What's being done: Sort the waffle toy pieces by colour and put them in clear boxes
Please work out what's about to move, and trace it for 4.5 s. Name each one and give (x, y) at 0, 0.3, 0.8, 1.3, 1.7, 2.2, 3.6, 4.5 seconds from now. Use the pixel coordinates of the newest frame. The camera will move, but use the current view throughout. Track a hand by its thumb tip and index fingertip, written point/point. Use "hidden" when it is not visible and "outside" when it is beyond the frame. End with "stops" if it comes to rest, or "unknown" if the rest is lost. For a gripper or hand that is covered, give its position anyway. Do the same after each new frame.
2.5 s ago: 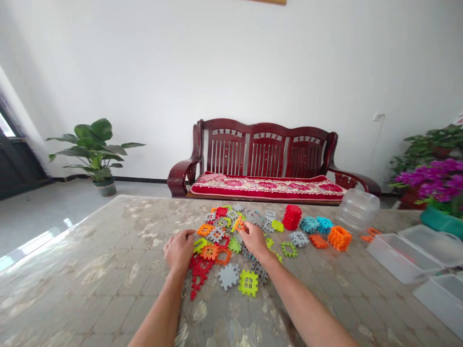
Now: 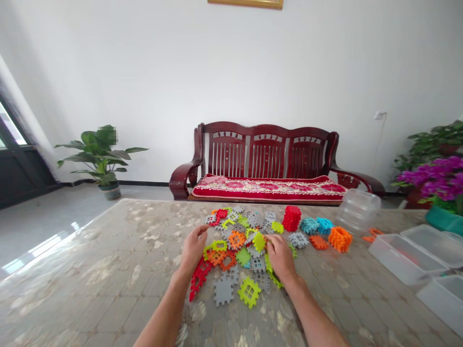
orange waffle piece with round hole: (237, 239) (237, 239) (233, 238) (259, 233) (268, 242) (270, 242) (325, 228) (339, 229)
left hand: (205, 233)/(210, 227) (193, 242)/(197, 237) stops
right hand: (271, 242)/(263, 236) (247, 242)/(247, 233) (235, 244)/(238, 238) (261, 240)/(263, 226) (271, 249)/(273, 233) (270, 248)/(271, 236) (320, 231)/(322, 221) (335, 228)/(339, 219)

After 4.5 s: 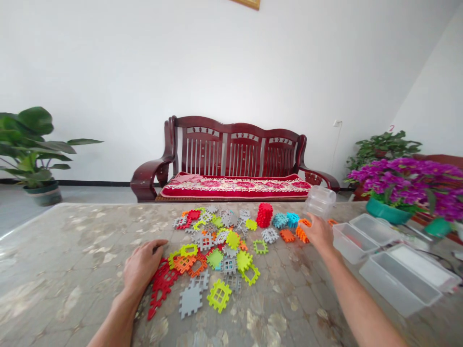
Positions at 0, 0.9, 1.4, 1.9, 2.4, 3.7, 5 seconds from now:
blue waffle piece: hidden hidden hidden hidden (231, 221) (235, 226) (289, 216)
right hand: (302, 222)/(305, 213) (229, 224)/(227, 220) (235, 217)/(229, 212) (236, 219)/(233, 215) (239, 221)/(232, 214) (243, 229)/(241, 229) (289, 219)/(290, 215)

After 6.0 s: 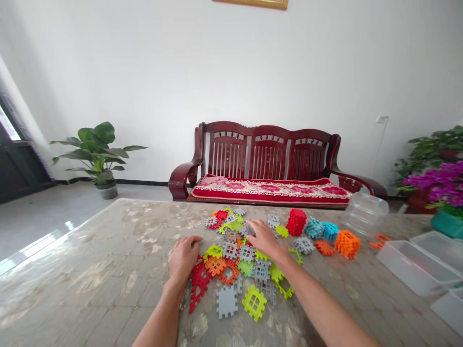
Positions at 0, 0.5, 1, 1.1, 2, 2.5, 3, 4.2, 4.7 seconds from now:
light blue window waffle piece: hidden hidden (254, 273) (254, 273) (254, 273) (254, 273) (257, 270) (254, 264) (263, 253)
right hand: (250, 236)/(246, 222) (247, 237)/(239, 230) (240, 243)/(231, 237) (246, 242)/(237, 235) (269, 266)/(261, 254) (262, 260)/(259, 259) (256, 274)/(258, 267) (264, 266)/(254, 256) (271, 260)/(258, 250)

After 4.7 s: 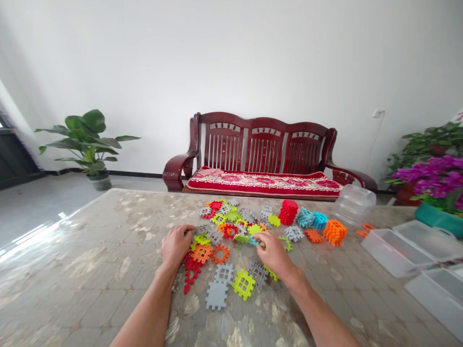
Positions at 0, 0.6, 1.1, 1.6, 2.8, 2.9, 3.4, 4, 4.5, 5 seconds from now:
light blue window waffle piece: (254, 240) (261, 230) (262, 230) (269, 221) (314, 214) (315, 215) (321, 219) stops
left hand: (189, 232)/(194, 228) (189, 232)/(194, 229) (189, 232)/(194, 229) (189, 231)/(194, 229) (189, 231)/(193, 229) (189, 231)/(193, 229) (189, 232)/(193, 229) (191, 232)/(195, 230) (194, 234)/(198, 232) (199, 235)/(204, 233)
right hand: (262, 247)/(250, 238) (269, 235)/(266, 226) (268, 240)/(267, 228) (276, 229)/(274, 221) (314, 213)/(316, 208) (314, 213)/(315, 208) (278, 247)/(273, 239) (264, 251)/(267, 238) (264, 251)/(264, 238) (272, 240)/(267, 232)

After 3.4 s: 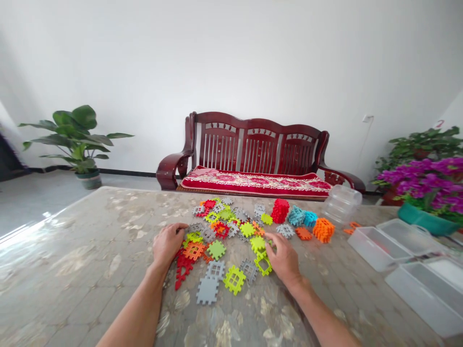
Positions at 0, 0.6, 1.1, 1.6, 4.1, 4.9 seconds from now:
left hand: (182, 230)/(187, 227) (183, 231)/(188, 228) (187, 232)/(191, 230) (192, 234)/(197, 231) unknown
right hand: (269, 244)/(264, 236) (256, 249)/(259, 235) (256, 248)/(256, 236) (263, 237)/(259, 230) (259, 237)/(254, 236) (259, 237)/(254, 238)

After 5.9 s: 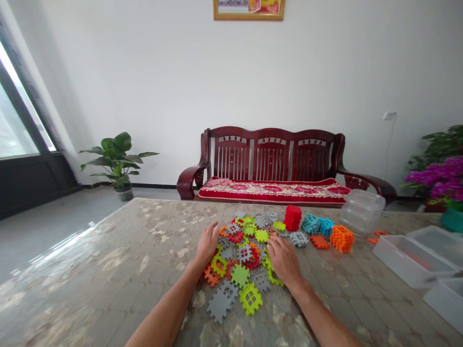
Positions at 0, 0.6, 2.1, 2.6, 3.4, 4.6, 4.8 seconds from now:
orange waffle piece with round hole: hidden hidden hidden hidden (280, 236) (344, 228) (343, 228)
pile of mixed waffle pieces: (241, 256) (242, 258) (245, 249) stops
left hand: (217, 228)/(219, 224) (225, 304)/(223, 253) (233, 255)/(231, 235) (204, 239)/(201, 232) (205, 240)/(207, 237) stops
right hand: (270, 245)/(265, 243) (268, 245)/(264, 243) (268, 253)/(260, 242) (260, 250)/(248, 239) (281, 243)/(281, 227) (342, 229)/(354, 222) (342, 229)/(352, 220)

